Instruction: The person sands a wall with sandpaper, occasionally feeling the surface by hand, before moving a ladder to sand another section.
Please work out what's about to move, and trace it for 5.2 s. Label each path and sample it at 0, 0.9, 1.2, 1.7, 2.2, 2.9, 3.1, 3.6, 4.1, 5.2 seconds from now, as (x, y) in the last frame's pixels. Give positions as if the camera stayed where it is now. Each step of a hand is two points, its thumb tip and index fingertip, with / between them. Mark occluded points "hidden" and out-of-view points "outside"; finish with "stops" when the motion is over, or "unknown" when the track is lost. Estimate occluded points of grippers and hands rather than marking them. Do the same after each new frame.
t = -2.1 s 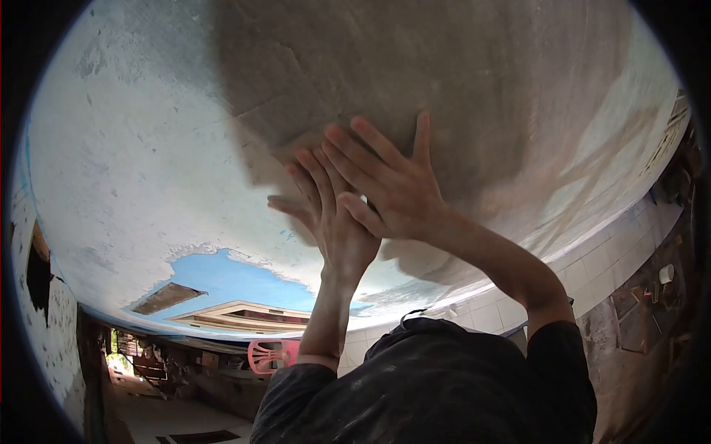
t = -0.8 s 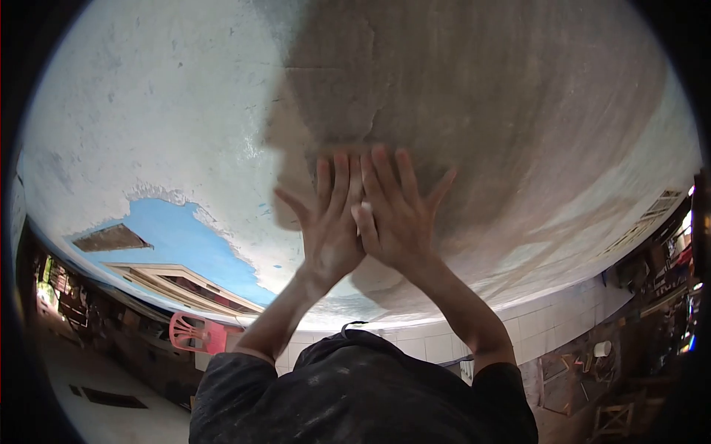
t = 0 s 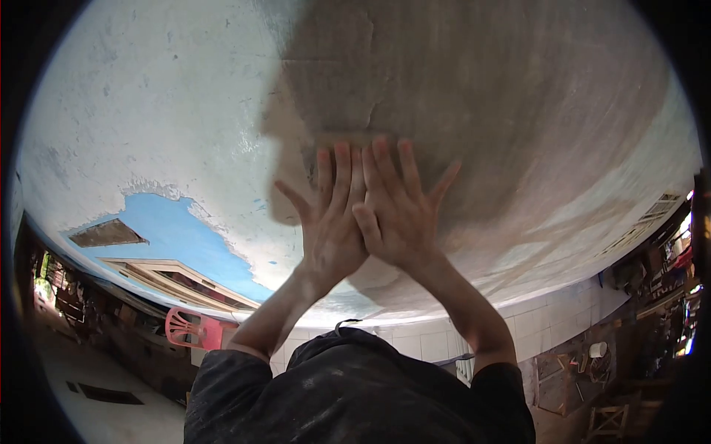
sheet of sandpaper: (355, 149) (367, 183) (357, 172) (333, 148) (320, 108) (330, 126) (334, 133) (333, 94) (331, 109) (355, 202)
left hand: (368, 202)/(356, 154) (378, 236)/(360, 190) (379, 223)/(353, 177) (358, 200)/(327, 151) (361, 169)/(323, 111) (367, 189)/(330, 136) (369, 193)/(334, 142) (372, 163)/(334, 104) (372, 173)/(334, 117) (367, 235)/(350, 203)
right hand: (355, 203)/(367, 157) (372, 229)/(372, 191) (372, 217)/(370, 176) (349, 197)/(346, 154) (342, 166)/(342, 113) (342, 186)/(341, 136) (346, 189)/(347, 142) (344, 155)/(349, 103) (354, 168)/(351, 120) (364, 239)/(365, 208)

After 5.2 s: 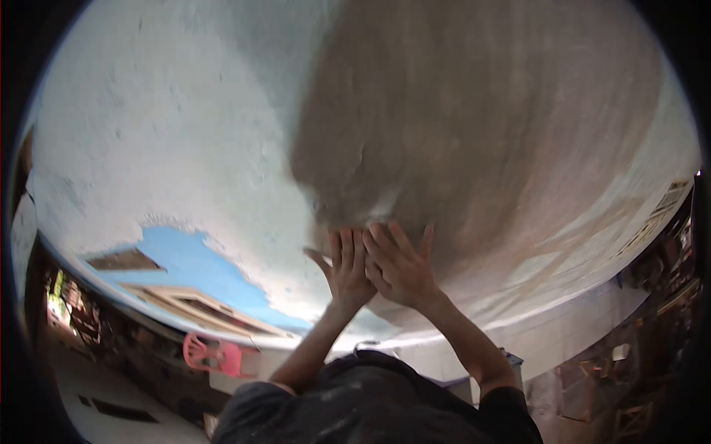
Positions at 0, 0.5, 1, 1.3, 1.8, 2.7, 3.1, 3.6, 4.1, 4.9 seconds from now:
sheet of sandpaper: (360, 231) (359, 247) (346, 259) (329, 236) (355, 220) (383, 209) (340, 227) (361, 255) (351, 246) (352, 248)
left hand: (374, 262)/(355, 232) (361, 271)/(364, 259) (343, 269)/(327, 260) (314, 252)/(299, 228) (377, 242)/(367, 214) (387, 238)/(385, 205) (350, 250)/(349, 215) (356, 278)/(365, 258) (354, 266)/(368, 253) (360, 268)/(374, 254)
right hand: (370, 266)/(368, 237) (428, 300)/(428, 289) (446, 340)/(447, 336) (429, 346)/(434, 341) (431, 348)/(436, 343) (432, 345)/(436, 341) (429, 347)/(433, 344) (426, 356)/(433, 348) (425, 350)/(431, 342) (372, 301)/(371, 278)

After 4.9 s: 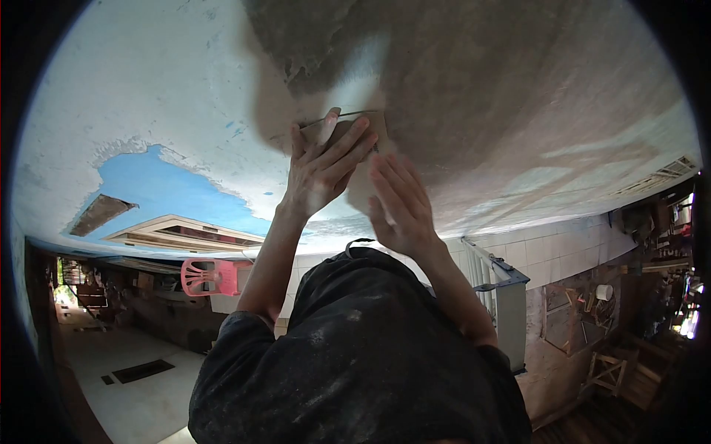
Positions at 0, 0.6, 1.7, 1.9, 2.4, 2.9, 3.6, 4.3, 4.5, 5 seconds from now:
sheet of sandpaper: (342, 133) (340, 133) (335, 104) (339, 102) (340, 78) (342, 110) (331, 74) (345, 115) (337, 99) (337, 92)
left hand: (353, 158)/(372, 139) (359, 170)/(331, 129) (336, 148)/(325, 116) (331, 144)/(329, 120) (337, 119)/(329, 77) (322, 139)/(328, 113) (325, 112)/(325, 81) (334, 137)/(337, 114) (327, 122)/(329, 95) (327, 118)/(328, 97)
right hand: (372, 200)/(371, 168) (346, 164)/(346, 132) (340, 137)/(327, 116) (346, 133)/(333, 115) (361, 111)/(340, 88) (362, 135)/(340, 115) (351, 104)/(331, 78) (363, 135)/(345, 117) (360, 125)/(342, 103) (357, 118)/(337, 96)

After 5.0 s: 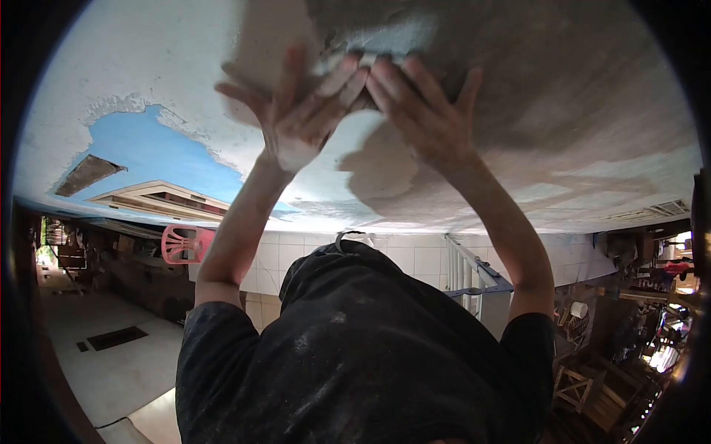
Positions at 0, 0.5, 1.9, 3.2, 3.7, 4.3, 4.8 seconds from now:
sheet of sandpaper: (369, 75) (374, 58) (364, 82) (402, 90) (408, 72) (399, 62) (384, 89)
left hand: (353, 100)/(358, 79) (366, 88)/(368, 56) (351, 102)/(351, 78) (381, 108)/(392, 88) (394, 95)/(405, 69) (380, 90)/(393, 64) (378, 144)/(377, 87)
right hand: (385, 106)/(370, 80) (392, 95)/(376, 67) (384, 106)/(366, 77) (414, 116)/(402, 88) (422, 102)/(412, 73) (396, 109)/(404, 66) (369, 139)/(378, 94)

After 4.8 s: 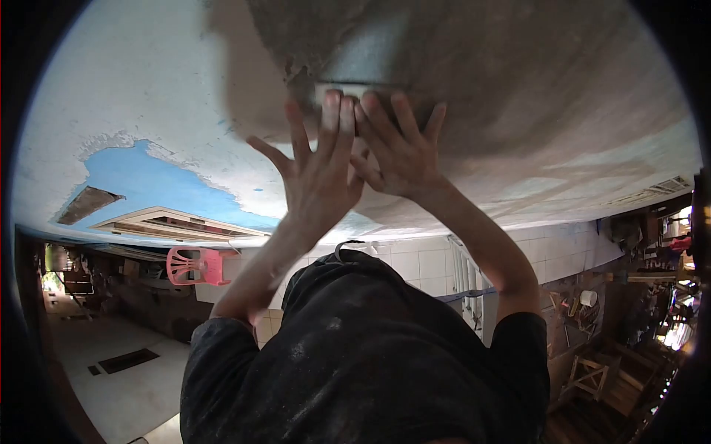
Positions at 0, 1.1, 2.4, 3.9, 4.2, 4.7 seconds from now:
sheet of sandpaper: (355, 104) (356, 118) (355, 117) (347, 124) (345, 125) (351, 128)
left hand: (356, 159)/(346, 103) (365, 157)/(344, 111) (374, 155)/(334, 106) (340, 121)/(214, 85) (345, 122)/(222, 84) (344, 130)/(274, 89)
right hand: (347, 155)/(350, 109) (361, 148)/(353, 118) (363, 116)/(484, 71) (355, 123)/(484, 91) (353, 129)/(422, 91) (355, 130)/(401, 114)

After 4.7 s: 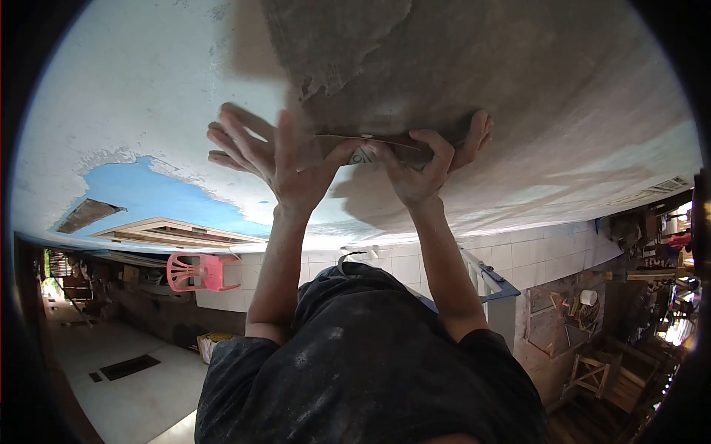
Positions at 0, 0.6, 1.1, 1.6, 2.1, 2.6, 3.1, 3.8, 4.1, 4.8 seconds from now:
sheet of sandpaper: (366, 147) (367, 142) (353, 180) (407, 239) (413, 239) (480, 287) (479, 328) hidden hidden (452, 279)
grey stepladder with blue hinges: (495, 311) (495, 311) (495, 311) (495, 311) (495, 311) (520, 328) (515, 340) (475, 341) (473, 342) (464, 337)
left hand: (356, 147)/(288, 107) (352, 133)/(322, 127) (324, 178)/(323, 174) (387, 240)/(385, 235) (405, 233)/(397, 227) (476, 281)/(466, 287) (469, 326)/(467, 323) (430, 293)/(425, 295) (427, 294)/(424, 290) (433, 302)/(441, 289)
right hand: (368, 148)/(415, 133) (369, 136)/(424, 124) (454, 202)/(492, 177) (476, 317)/(486, 315) (478, 362)/(501, 368) (484, 377)/(469, 377) (480, 378)/(465, 380) stops

